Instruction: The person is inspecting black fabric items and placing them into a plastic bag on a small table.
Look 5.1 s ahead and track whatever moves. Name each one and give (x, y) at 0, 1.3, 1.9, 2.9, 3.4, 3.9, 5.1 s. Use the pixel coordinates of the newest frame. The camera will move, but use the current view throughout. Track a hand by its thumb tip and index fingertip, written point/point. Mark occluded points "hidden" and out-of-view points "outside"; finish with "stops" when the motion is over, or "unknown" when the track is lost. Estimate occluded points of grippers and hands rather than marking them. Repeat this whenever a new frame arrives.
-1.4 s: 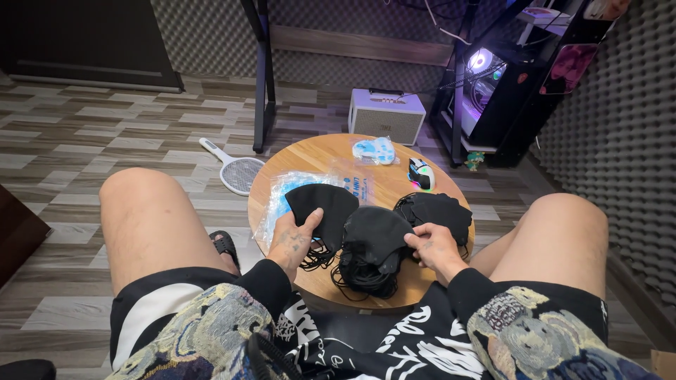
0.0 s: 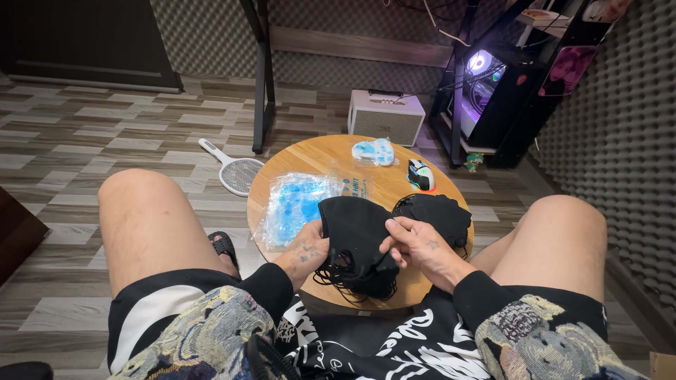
stack of black face masks: (346, 227) (326, 213) (324, 208) (347, 233) (354, 229) (376, 216) (395, 230)
black face mask: hidden (376, 231) (373, 229) (356, 233) (359, 229) hidden hidden
left hand: (360, 231)/(353, 240) (325, 207)/(324, 218) (321, 202)/(320, 210) (354, 231)/(352, 239) (355, 216)/(354, 224) (370, 219)/(366, 214) (282, 208)/(263, 204)
right hand: (386, 220)/(380, 226) (402, 237)/(411, 235) (402, 238)/(407, 241) (385, 226)/(384, 219) (387, 223)/(386, 221) (386, 207)/(386, 212) (405, 214)/(413, 222)

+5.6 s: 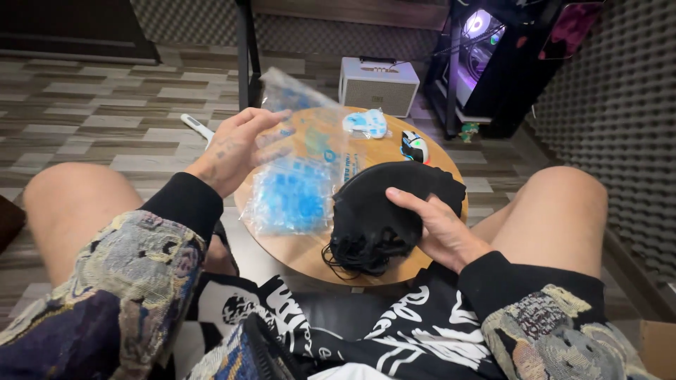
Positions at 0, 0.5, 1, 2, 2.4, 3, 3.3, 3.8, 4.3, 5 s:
stack of black face masks: (386, 206) (335, 186) (426, 132) (491, 115) (481, 84) (480, 71) (461, 106) (397, 163) (383, 189) (383, 184)
clear plastic bag: (304, 132) (324, 141) (362, 104) (375, 164) (372, 160) (373, 145) (363, 146) (361, 180) (375, 183) (386, 177)
left hand: (286, 113)/(279, 119) (332, 126)/(326, 127) (331, 115)/(335, 110) (376, 144)/(397, 124) (377, 126)/(404, 111) (392, 129)/(409, 91) (390, 128)/(407, 103) (375, 172)/(412, 119) (398, 151)/(426, 95) (387, 169)/(380, 146)
right hand: (384, 192)/(391, 193) (335, 198)/(336, 177) (415, 133)/(430, 122) (486, 123)/(474, 100) (473, 93)/(458, 78) (469, 80)/(455, 59) (452, 121)/(443, 113) (394, 186)/(399, 184) (400, 183)/(381, 167) (398, 168)/(385, 164)

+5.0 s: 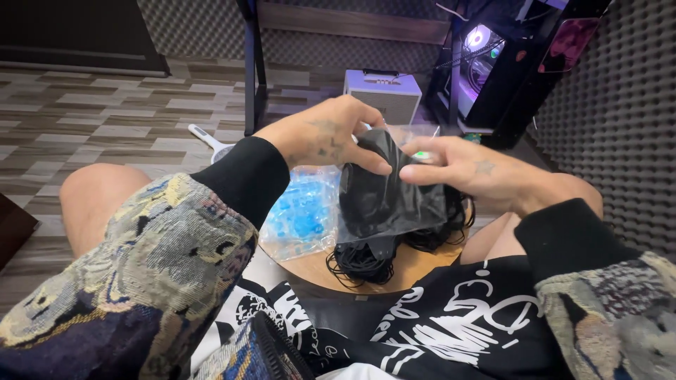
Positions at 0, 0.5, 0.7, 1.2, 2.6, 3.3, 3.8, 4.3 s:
stack of black face masks: (386, 188) (388, 189) (377, 176) (384, 134) hidden hidden hidden hidden
clear plastic bag: (388, 182) (390, 176) (381, 165) (387, 125) hidden hidden hidden hidden
left hand: (389, 173)/(383, 152) (388, 163)/(384, 149) (377, 150)/(366, 139) (374, 116)/(359, 119) (369, 177)/(371, 180) (360, 187)/(360, 192) (360, 190)/(358, 194) (356, 187)/(354, 192)
right hand: (400, 172)/(387, 170) (425, 151)/(417, 157) (451, 132)/(445, 144) (475, 131)/(475, 127) (603, 139)/(601, 139) unknown

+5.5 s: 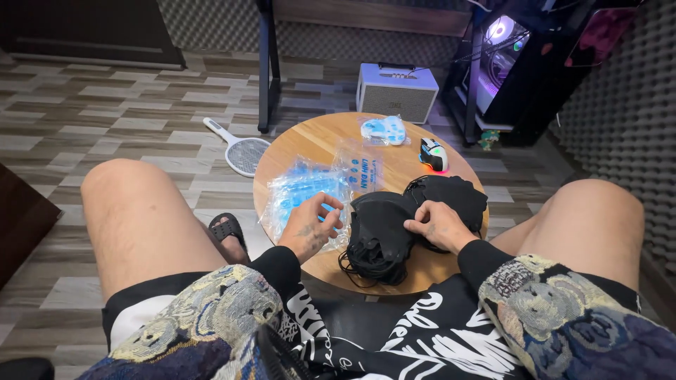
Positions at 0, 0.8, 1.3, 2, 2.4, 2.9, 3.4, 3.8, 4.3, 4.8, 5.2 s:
stack of black face masks: (380, 218) (380, 218) (386, 221) (341, 205) (332, 207) (326, 205) (347, 197) (358, 211) (369, 218) (339, 205) (330, 201)
left hand: (336, 213)/(340, 211) (335, 214)/(339, 212) (337, 213)/(339, 210) (347, 193)/(343, 196) (324, 194)/(322, 197) (316, 193)/(311, 194) (348, 185)/(352, 200) (365, 208)/(367, 215) (373, 217)/(373, 221) (343, 202)/(342, 205) (328, 197)/(323, 194)
right hand: (405, 227)/(418, 222) (413, 223)/(419, 221) (414, 219)/(418, 216) (411, 204)/(413, 200) (406, 232)/(418, 212) (425, 209)/(429, 203) (408, 210)/(406, 206) (396, 217)/(397, 207) (395, 219)/(396, 218) (405, 230)/(415, 211) (414, 228)/(422, 219)

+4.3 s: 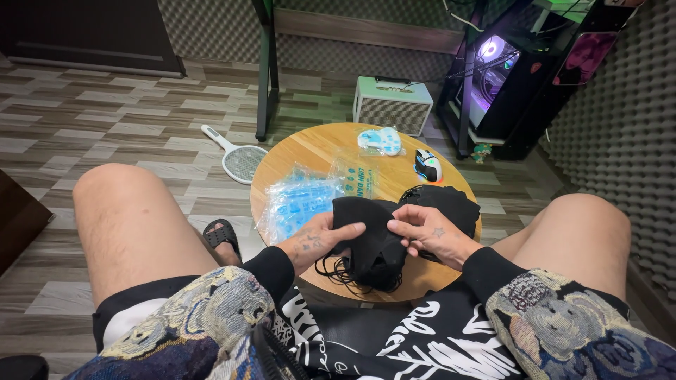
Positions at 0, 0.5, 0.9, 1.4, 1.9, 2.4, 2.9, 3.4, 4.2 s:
stack of black face masks: (364, 224) (335, 211) (326, 206) (325, 207) (322, 205) (351, 223) (361, 225) (364, 218) (329, 197)
black face mask: hidden (381, 229) (380, 226) (384, 228) (373, 223) (366, 234) (370, 229) (367, 220) hidden
left hand: (368, 222)/(368, 226) (339, 207)/(338, 210) (324, 202)/(319, 199) (324, 202)/(317, 199) (327, 201)/(326, 202) (363, 220)/(359, 230) (357, 200)/(363, 211) (359, 215)/(360, 220) (327, 199)/(327, 201)
right hand: (390, 225)/(391, 224) (399, 237)/(409, 218) (408, 235)/(416, 227) (417, 223)/(419, 215) (400, 218)/(398, 214) (389, 224)/(386, 214) (390, 221)/(386, 220) (389, 214)/(397, 231) (405, 238)/(421, 224)

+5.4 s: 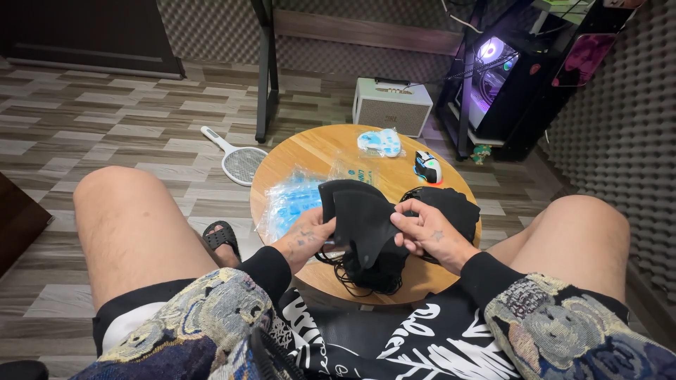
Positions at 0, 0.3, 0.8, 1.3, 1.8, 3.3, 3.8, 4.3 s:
stack of black face masks: (343, 206) (357, 219) (366, 223) (368, 223) (362, 226) (319, 203) (317, 201) (348, 224)
left hand: (356, 209)/(356, 220) (363, 219)/(361, 228) (344, 188)/(354, 208) (340, 186)/(347, 180) (336, 182)/(348, 182) (316, 200)/(313, 205) (316, 198)/(313, 204) (364, 220)/(360, 235)
right hand: (393, 217)/(393, 214) (391, 216)/(389, 211) (393, 214)/(391, 223) (391, 213)/(391, 222) (388, 221)/(380, 233) (404, 235)/(414, 229) (401, 213)/(396, 208) (391, 222)/(393, 222)

